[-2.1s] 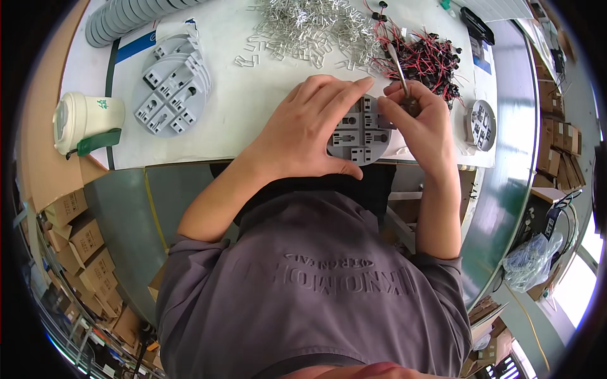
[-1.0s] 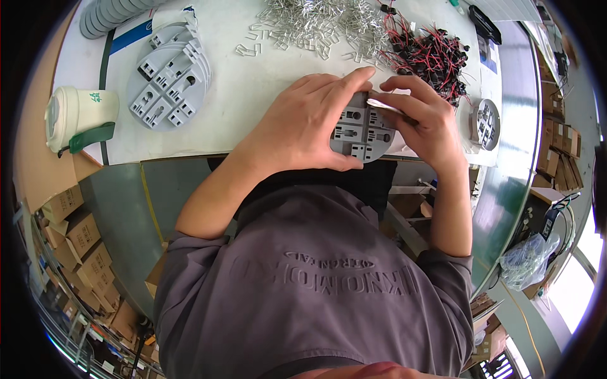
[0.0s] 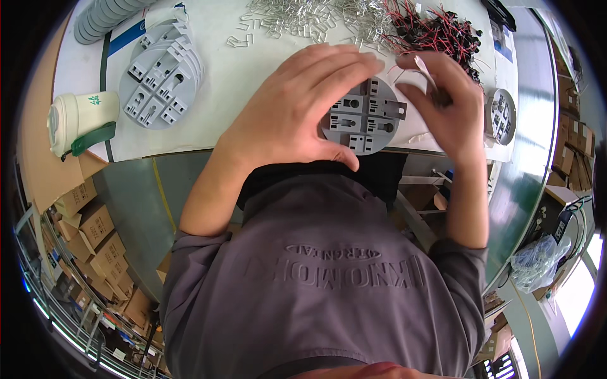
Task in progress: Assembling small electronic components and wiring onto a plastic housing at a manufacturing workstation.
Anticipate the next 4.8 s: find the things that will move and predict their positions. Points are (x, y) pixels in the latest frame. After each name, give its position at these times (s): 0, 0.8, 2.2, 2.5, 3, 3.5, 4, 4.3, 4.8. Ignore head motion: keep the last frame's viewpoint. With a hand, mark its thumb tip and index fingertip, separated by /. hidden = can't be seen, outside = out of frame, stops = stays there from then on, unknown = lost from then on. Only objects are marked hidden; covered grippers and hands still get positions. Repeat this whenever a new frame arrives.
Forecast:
round gray plastic housing: (364, 116) (363, 116) (366, 97) (366, 97) (364, 110) (374, 109) stops
flat screwdriver: (431, 81) (382, 146) (455, 147) (428, 150) (384, 150) (458, 172) (384, 104) (365, 109) (361, 108)
small green plug: hidden (363, 85) (377, 85) (377, 85) (377, 85) (352, 71) hidden hidden hidden
black component with red wires: hidden hidden (399, 126) (391, 132) (383, 124) hidden hidden hidden hidden
left hand: (357, 137)/(380, 66) (351, 95)/(366, 75) (381, 139)/(390, 125) (351, 132)/(353, 131) (357, 137)/(354, 93) (365, 143)/(403, 65) (358, 149)/(370, 62) (363, 150)/(375, 63) (361, 149)/(376, 66)
right hand: (400, 98)/(391, 70) (379, 126)/(386, 98) (388, 138)/(398, 120) (396, 144)/(396, 128) (402, 138)/(396, 124) (454, 141)/(456, 110) (413, 136)/(396, 105) (408, 135)/(383, 108) (405, 130)/(378, 105)

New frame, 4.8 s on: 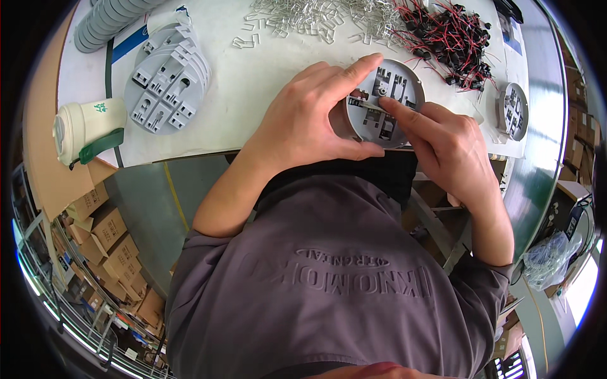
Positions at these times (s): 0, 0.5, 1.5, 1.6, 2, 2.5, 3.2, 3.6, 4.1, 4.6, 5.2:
round gray plastic housing: (384, 103) (383, 103) (378, 107) (379, 106) (382, 108) (399, 102) (519, 114) (549, 145) (549, 209) stops
round gray plastic housing: (513, 111) (513, 111) (513, 111) (513, 111) (513, 111) (513, 111) (499, 106) (541, 144) hidden hidden hidden
round gray plastic housing: (164, 95) (164, 95) (164, 95) (164, 95) (164, 95) (164, 95) (164, 95) (166, 95) (165, 92) (387, 119) (384, 113)
flat screwdriver: (372, 106) (371, 105) (368, 105) (369, 103) (374, 104) hidden hidden hidden (339, 15) (368, 2) (428, 37)
left hand: (374, 148)/(386, 62) (377, 151)/(388, 61) (379, 148)/(388, 61) (379, 149)/(388, 61) (376, 150)/(388, 61) (345, 103)/(349, 72) (281, 101)/(284, 63) (186, 118)/(144, 66) (192, 113)/(132, 63) (383, 148)/(402, 77) (342, 99)/(345, 79)
right hand: (417, 127)/(390, 102) (422, 127)/(390, 100) (427, 131)/(395, 89) (424, 131)/(393, 89) (434, 134)/(404, 93) (377, 133)/(381, 107) (501, 130)/(523, 100) (540, 146)/(549, 148) (363, 31)/(362, 23) (381, 28)/(379, 23) (413, 71)/(416, 67)

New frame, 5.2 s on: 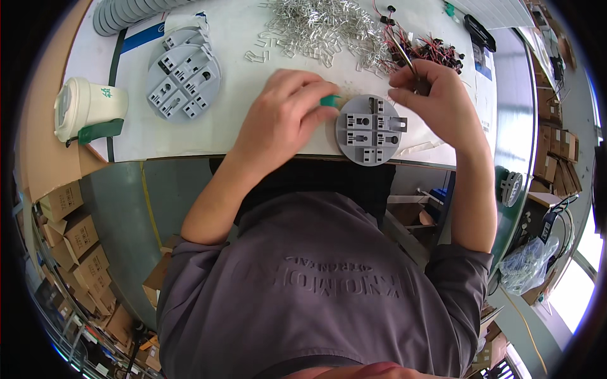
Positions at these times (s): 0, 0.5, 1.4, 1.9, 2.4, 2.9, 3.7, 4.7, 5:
round gray plastic housing: (369, 130) (367, 131) (351, 131) (351, 130) (353, 137) (365, 133) (365, 133) (356, 128) (357, 131)
flat screwdriver: (410, 66) (393, 81) (360, 117) (362, 138) (364, 158) (457, 109) (454, 154) (370, 149) (356, 176)
small green plug: (328, 101) (353, 124) (336, 119) (341, 112) (360, 106) (357, 107) hidden (365, 103) (365, 103)
black component with red wires: hidden hidden hidden hidden hidden (442, 111) (411, 139) (371, 138) (369, 138)
left hand: (334, 117)/(338, 99) (354, 135)/(363, 119) (330, 136)/(340, 115) (338, 131)/(343, 107) (353, 122)/(363, 101) (356, 123)/(361, 100) (383, 142)/(396, 113) (354, 147)/(345, 132) (351, 157)/(357, 104)
right hand: (394, 95)/(397, 92) (385, 110)/(386, 95) (375, 115)/(371, 104) (378, 143)/(386, 104) (362, 165)/(368, 127) (443, 118)/(446, 110) (408, 151)/(412, 133) (385, 150)/(378, 137) (387, 154)/(378, 139)

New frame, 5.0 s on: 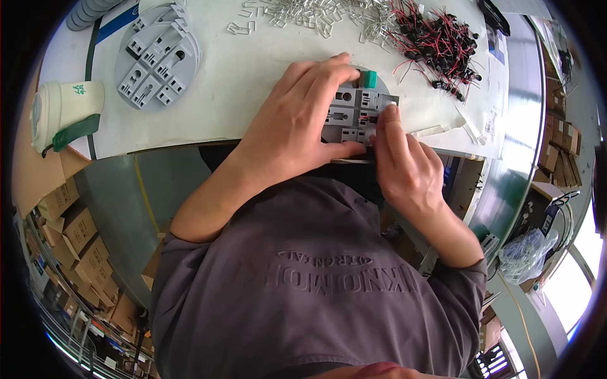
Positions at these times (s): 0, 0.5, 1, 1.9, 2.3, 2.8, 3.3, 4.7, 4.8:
round gray plastic housing: (358, 112) (358, 112) (363, 111) (370, 98) (371, 98) (371, 100) (371, 99) (494, 115) (494, 112)
flat screwdriver: (357, 161) (398, 153) (455, 142) (364, 102) (359, 104) (354, 104) (357, 102) hidden hidden
left hand: (352, 141)/(360, 81) (353, 138)/(374, 67) (348, 133)/(377, 63) (352, 147)/(361, 57) (356, 146)/(368, 55) (357, 145)/(372, 57) (358, 147)/(371, 57) (293, 97)/(306, 79) (281, 87)/(292, 67)
right hand: (391, 137)/(382, 121) (399, 136)/(397, 125) (454, 106)/(407, 127) (410, 130)/(384, 106) (406, 128)/(379, 104) (402, 123)/(371, 101) (408, 126)/(378, 93) (480, 137)/(485, 132) (482, 121)/(490, 116)

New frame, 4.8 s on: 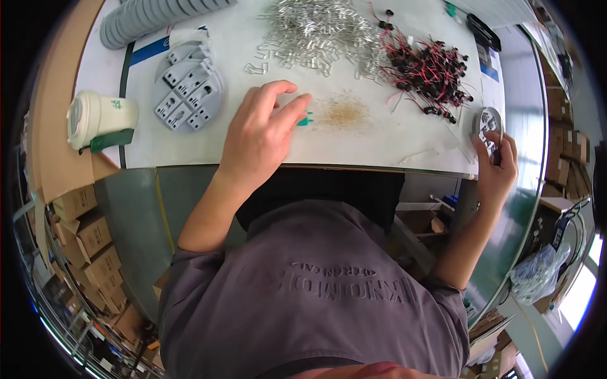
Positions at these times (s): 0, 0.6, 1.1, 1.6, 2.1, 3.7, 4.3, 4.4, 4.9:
round gray plastic housing: (187, 96) (188, 101) (362, 136) (360, 135) (353, 135) (350, 135) (351, 134) (352, 137) (372, 139)
flat screwdriver: hidden (339, 64) (409, 57) (393, 89) (403, 109) (389, 151) (380, 173) (368, 170) (457, 136)
small green plug: (303, 119) (303, 119) (312, 121) (320, 123) (335, 131) (326, 130) (339, 119) (354, 116) (353, 116)
left hand: (291, 118)/(299, 102) (204, 121)/(172, 62) (353, 163)/(375, 93) (323, 127)/(322, 108) (338, 142)/(343, 119) (332, 144)/(338, 125) (341, 131)/(349, 106) (351, 130)/(358, 107) (358, 136)/(357, 113)
right hand: (479, 141)/(486, 135) (366, 64)/(358, 61) (397, 80)/(398, 73) (384, 109)/(391, 110) (392, 124)/(392, 113) (394, 127)/(377, 117) (390, 152)/(377, 132) (382, 153)/(372, 133) (442, 132)/(448, 121)

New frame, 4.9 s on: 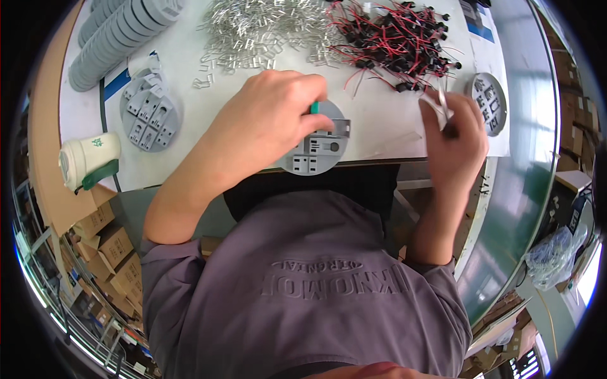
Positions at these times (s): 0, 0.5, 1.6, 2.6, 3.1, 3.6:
flat screwdriver: (446, 114) (454, 147) (343, 138) (326, 174) (361, 149) (332, 185)
black component with red wires: hidden (405, 130) (344, 142) stops
left hand: (322, 129)/(316, 104) (366, 136)/(365, 94) (323, 158)/(309, 130) (329, 163)/(308, 109) (327, 166)/(307, 111) (325, 164)/(310, 104)
right hand: (428, 110)/(432, 96) (397, 148)/(407, 128) (359, 151)/(353, 138) (362, 153)/(353, 151) (361, 156)/(356, 144) (361, 163)/(352, 154)

